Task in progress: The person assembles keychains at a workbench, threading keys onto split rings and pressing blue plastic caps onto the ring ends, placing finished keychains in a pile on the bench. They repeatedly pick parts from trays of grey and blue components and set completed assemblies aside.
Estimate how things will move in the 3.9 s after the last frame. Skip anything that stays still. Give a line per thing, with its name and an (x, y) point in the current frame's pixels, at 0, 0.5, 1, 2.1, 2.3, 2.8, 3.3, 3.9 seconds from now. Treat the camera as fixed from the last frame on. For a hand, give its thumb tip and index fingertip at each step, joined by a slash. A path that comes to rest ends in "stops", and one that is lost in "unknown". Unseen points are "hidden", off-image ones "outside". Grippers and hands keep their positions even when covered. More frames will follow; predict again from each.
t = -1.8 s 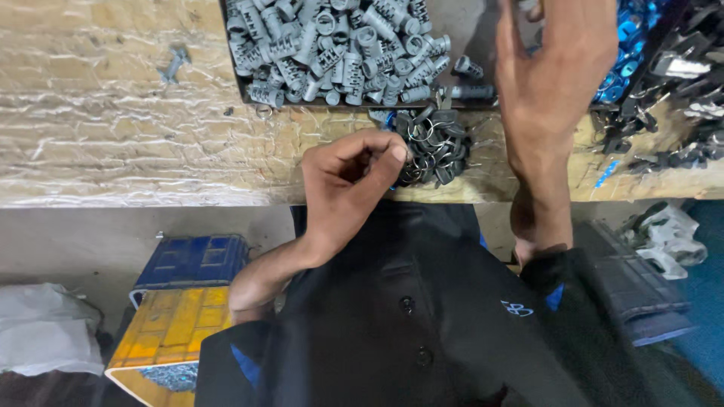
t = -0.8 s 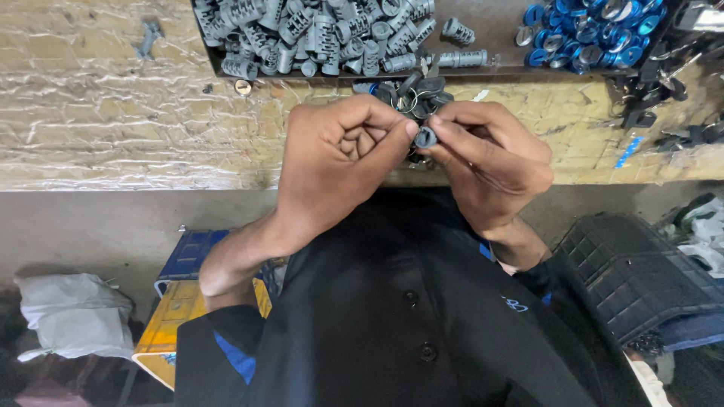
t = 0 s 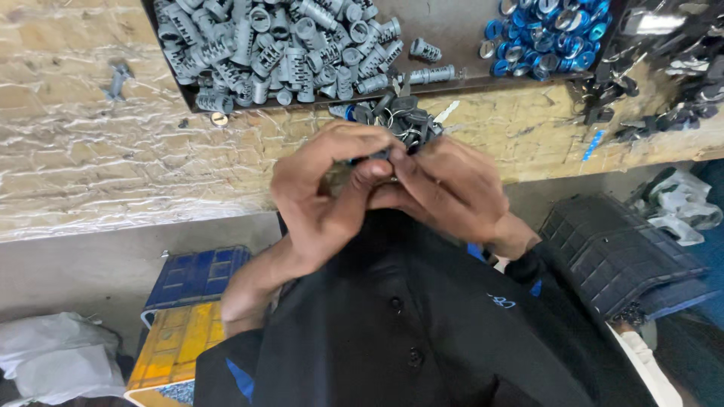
bunch of black-headed keys on rings: (403, 120) (403, 120) (403, 120) (403, 120) (403, 120) (390, 149) (389, 149) (400, 142)
grey lock cylinder: (382, 156) (366, 154) (376, 162) (337, 177) (317, 168) (331, 154) (351, 169) (357, 164)
blue metal cap: hidden hidden hidden (338, 173) (319, 164) (332, 150) (354, 168) (359, 162)
left hand: (382, 161)/(377, 144) (363, 156)/(363, 146) (371, 166)/(375, 154) (339, 175)/(347, 163) (318, 166)/(325, 155) (337, 150)/(342, 141) (356, 166)/(362, 156) (355, 168)/(362, 161)

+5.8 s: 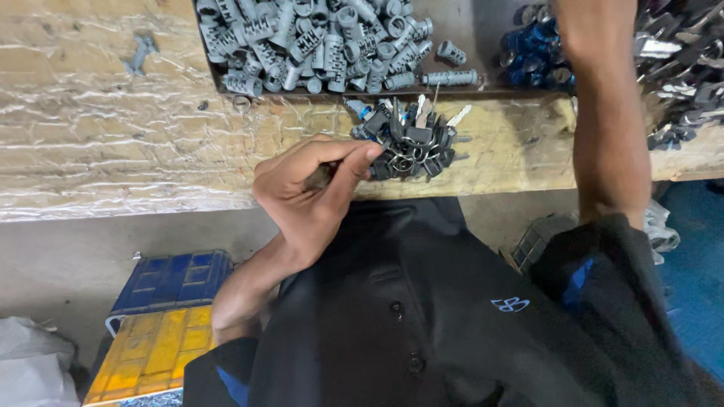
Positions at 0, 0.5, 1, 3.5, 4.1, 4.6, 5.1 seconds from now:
grey lock cylinder: (451, 53) (451, 53) (451, 53) (451, 53) (451, 53) (451, 53) (446, 98)
left hand: (361, 146)/(365, 142) (323, 138)/(329, 137) (394, 146)/(400, 152) (364, 128)/(372, 128) (393, 133)/(407, 136) (397, 141)/(404, 140) (368, 121)/(377, 128)

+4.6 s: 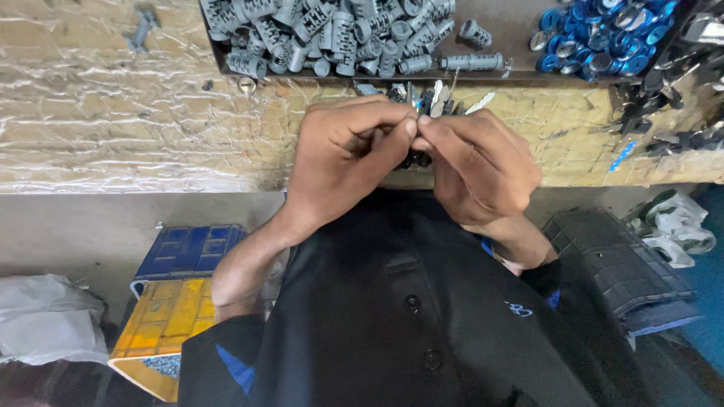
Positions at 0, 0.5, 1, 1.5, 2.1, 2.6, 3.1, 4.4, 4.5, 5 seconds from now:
grey lock cylinder: (475, 34) (468, 83) (463, 124) (444, 131) (434, 126) (421, 129) (415, 141) (399, 151) (398, 165) (391, 227)
blue metal cap: hidden hidden hidden hidden hidden hidden hidden hidden (471, 89) (408, 126)
left hand: (412, 127)/(420, 127) (383, 105)/(392, 113) (437, 118)/(436, 139) (425, 122)/(419, 135) (420, 120)/(410, 118) (419, 130)/(421, 121) (406, 140)/(409, 131) (395, 152)/(394, 145) (392, 169)/(388, 157) (400, 213)/(400, 188)
right hand: (427, 131)/(431, 120) outside (454, 129)/(470, 103) (442, 137)/(458, 116) (428, 129)/(442, 111) (478, 103)/(495, 70) unknown

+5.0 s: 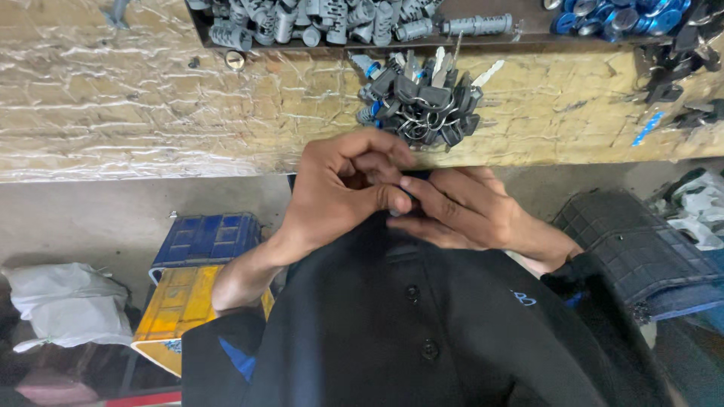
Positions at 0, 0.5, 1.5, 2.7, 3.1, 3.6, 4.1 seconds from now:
grey lock cylinder: (395, 208) (352, 139) (374, 127) hidden hidden hidden hidden
blue metal cap: (410, 99) (354, 136) (380, 126) hidden hidden hidden hidden
left hand: (404, 194)/(404, 168) (363, 136)/(363, 121) (372, 137)/(385, 107) (401, 83)/(401, 74) (423, 114)/(436, 117) (368, 83)/(375, 85) (383, 81)/(394, 88)
right hand: (408, 210)/(416, 183) (396, 151)/(403, 131) (408, 128)/(415, 124) outside (446, 108)/(446, 95) unknown

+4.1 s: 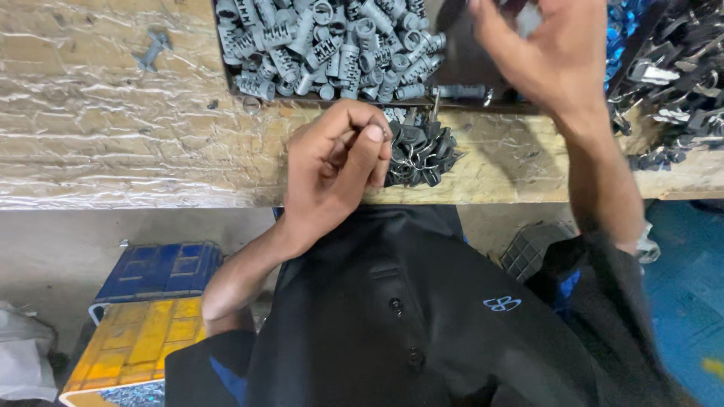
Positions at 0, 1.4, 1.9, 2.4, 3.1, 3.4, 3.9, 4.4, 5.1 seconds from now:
grey lock cylinder: (474, 92) (474, 92) (474, 92) (474, 92) (474, 92) (474, 92) (474, 92) (458, 119) (437, 153)
left hand: (379, 132)/(387, 137) (384, 128)/(393, 132) (374, 121)/(384, 122) (365, 127)/(378, 132) (391, 148)/(408, 147) (398, 166)/(406, 163) (406, 174)/(411, 173) (391, 148)/(399, 154) (415, 148)/(420, 162)

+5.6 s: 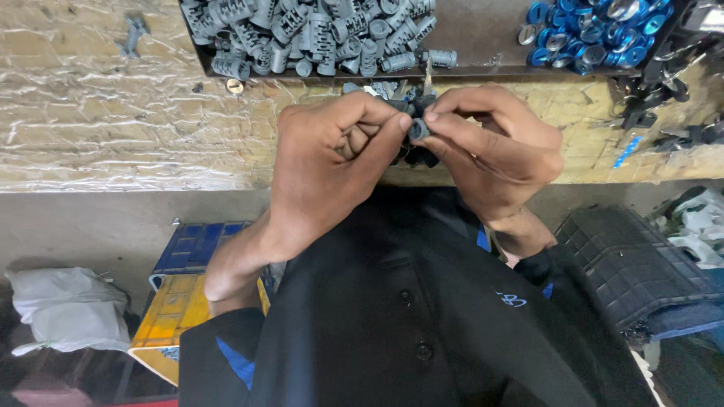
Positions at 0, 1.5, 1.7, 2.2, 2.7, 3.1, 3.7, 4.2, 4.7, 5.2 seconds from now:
bunch of black-headed keys on rings: (416, 113) (416, 113) (416, 113) (416, 113) (400, 125) (394, 127) (401, 125) (394, 112) (384, 102) (381, 106)
grey lock cylinder: (417, 130) (389, 152) (410, 159) (348, 154) (290, 148) (311, 130) (352, 141) (348, 145) hidden hidden
blue metal cap: hidden hidden (421, 152) (355, 149) (293, 146) (314, 127) (356, 137) (355, 142) (358, 117) (361, 93)
left hand: (403, 121)/(396, 129) (386, 152)/(386, 139) (395, 164)/(396, 152) (389, 223)/(388, 196) (296, 146)/(308, 138) (311, 131)/(322, 119) (356, 139)/(361, 126) (347, 153)/(353, 127) (344, 123)/(353, 103) (352, 103)/(358, 78)
right hand: (418, 137)/(433, 116) (525, 32)/(518, 28) (440, 142)/(448, 139) (377, 228)/(392, 208) (387, 151)/(406, 120) (406, 126)/(424, 91) (417, 144)/(426, 139) (418, 146)/(388, 129) (406, 119)/(385, 100) (399, 88)/(381, 72)

